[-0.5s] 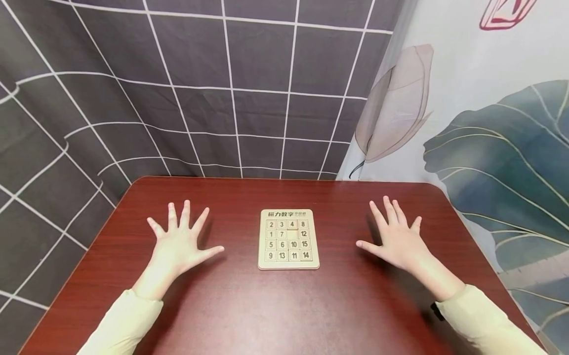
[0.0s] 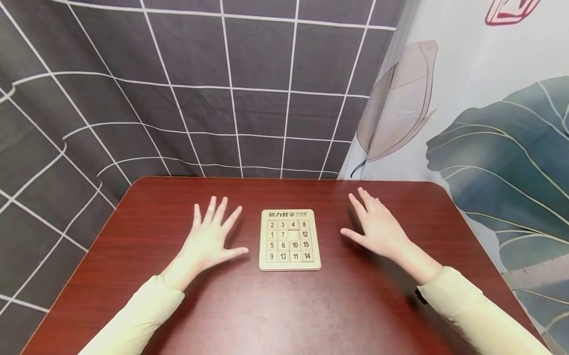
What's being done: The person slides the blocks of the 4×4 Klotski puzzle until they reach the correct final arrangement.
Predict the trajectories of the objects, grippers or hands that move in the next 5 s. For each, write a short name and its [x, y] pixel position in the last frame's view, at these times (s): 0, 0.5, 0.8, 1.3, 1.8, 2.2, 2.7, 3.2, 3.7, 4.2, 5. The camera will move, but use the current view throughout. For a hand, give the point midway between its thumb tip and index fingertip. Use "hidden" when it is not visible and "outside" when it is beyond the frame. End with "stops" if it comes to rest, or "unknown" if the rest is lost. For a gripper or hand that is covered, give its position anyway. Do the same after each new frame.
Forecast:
number 6 tile: [284, 246] [284, 246] [284, 246] [284, 246] [284, 246] [284, 246] [284, 246] [285, 242] [284, 234] stops
left hand: [246, 230] [268, 237] stops
right hand: [352, 212] [325, 215] [310, 228] [299, 244] [293, 246] [301, 245] [301, 248] [296, 253] [295, 243] [297, 242] [302, 251]

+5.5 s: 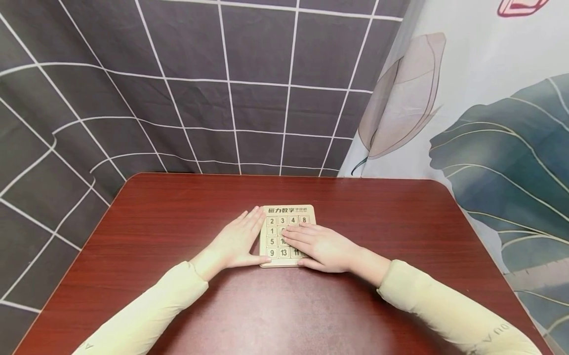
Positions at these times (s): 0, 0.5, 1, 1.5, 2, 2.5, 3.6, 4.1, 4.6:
number 11 tile: [296, 253] [295, 251] [295, 241] [295, 241] [294, 241] [294, 241] hidden hidden hidden
number 13 tile: [284, 252] [284, 252] [284, 252] [284, 252] [285, 253] [295, 252] hidden hidden hidden
number 9 tile: [272, 253] [272, 253] [272, 253] [272, 253] [272, 253] [272, 253] [274, 253] [284, 253] [284, 253]
right hand: [294, 251] [305, 263] [304, 254] [300, 256] [296, 263] [307, 262] [285, 264] [295, 264] [285, 257]

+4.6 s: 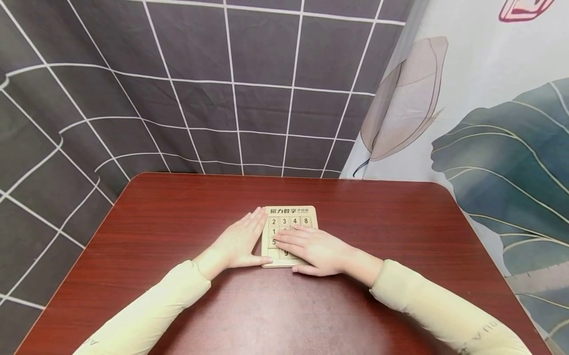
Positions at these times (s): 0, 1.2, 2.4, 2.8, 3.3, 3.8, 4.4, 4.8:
number 5 tile: [274, 242] [274, 253] stops
right hand: [287, 257] [285, 248] [284, 236] [283, 239] [287, 243] [292, 233] [284, 234] [284, 234]

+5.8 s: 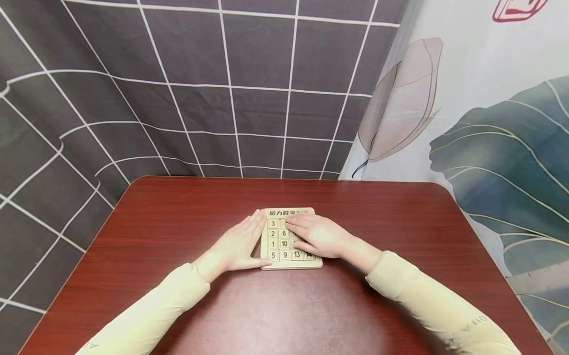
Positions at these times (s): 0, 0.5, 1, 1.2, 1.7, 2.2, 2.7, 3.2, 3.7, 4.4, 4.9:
right hand: [292, 235] [294, 233] [312, 233] [312, 234] [304, 235] [307, 235] [315, 244] [313, 239] [315, 240] [319, 254] [317, 247]

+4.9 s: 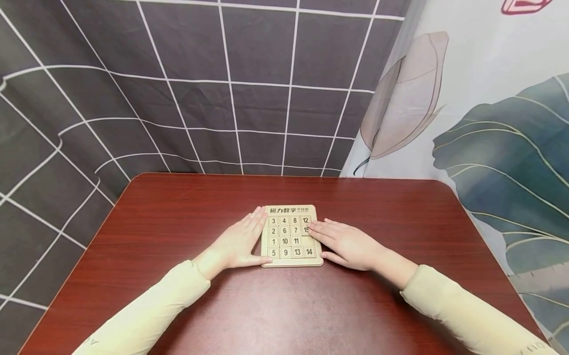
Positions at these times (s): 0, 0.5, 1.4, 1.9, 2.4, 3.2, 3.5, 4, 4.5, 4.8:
number 14 tile: [309, 251] [309, 251] [307, 241] [307, 240] [307, 240] [307, 240] [307, 240] [307, 240] hidden hidden
right hand: [318, 245] [320, 261] [317, 254] [310, 267] [319, 267] [303, 267] [301, 266] [312, 266] [299, 266] [288, 267]

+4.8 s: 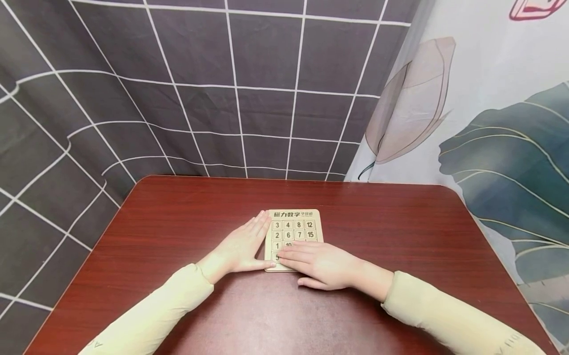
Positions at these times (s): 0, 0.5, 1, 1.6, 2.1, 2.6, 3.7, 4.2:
number 5 tile: [277, 257] [284, 258] [289, 257] stops
number 1 tile: [277, 246] [277, 246] [277, 246] [278, 246] [278, 257] stops
right hand: [292, 272] [295, 271] [300, 269] [291, 263] [293, 272] [289, 249] [288, 243] [284, 240]

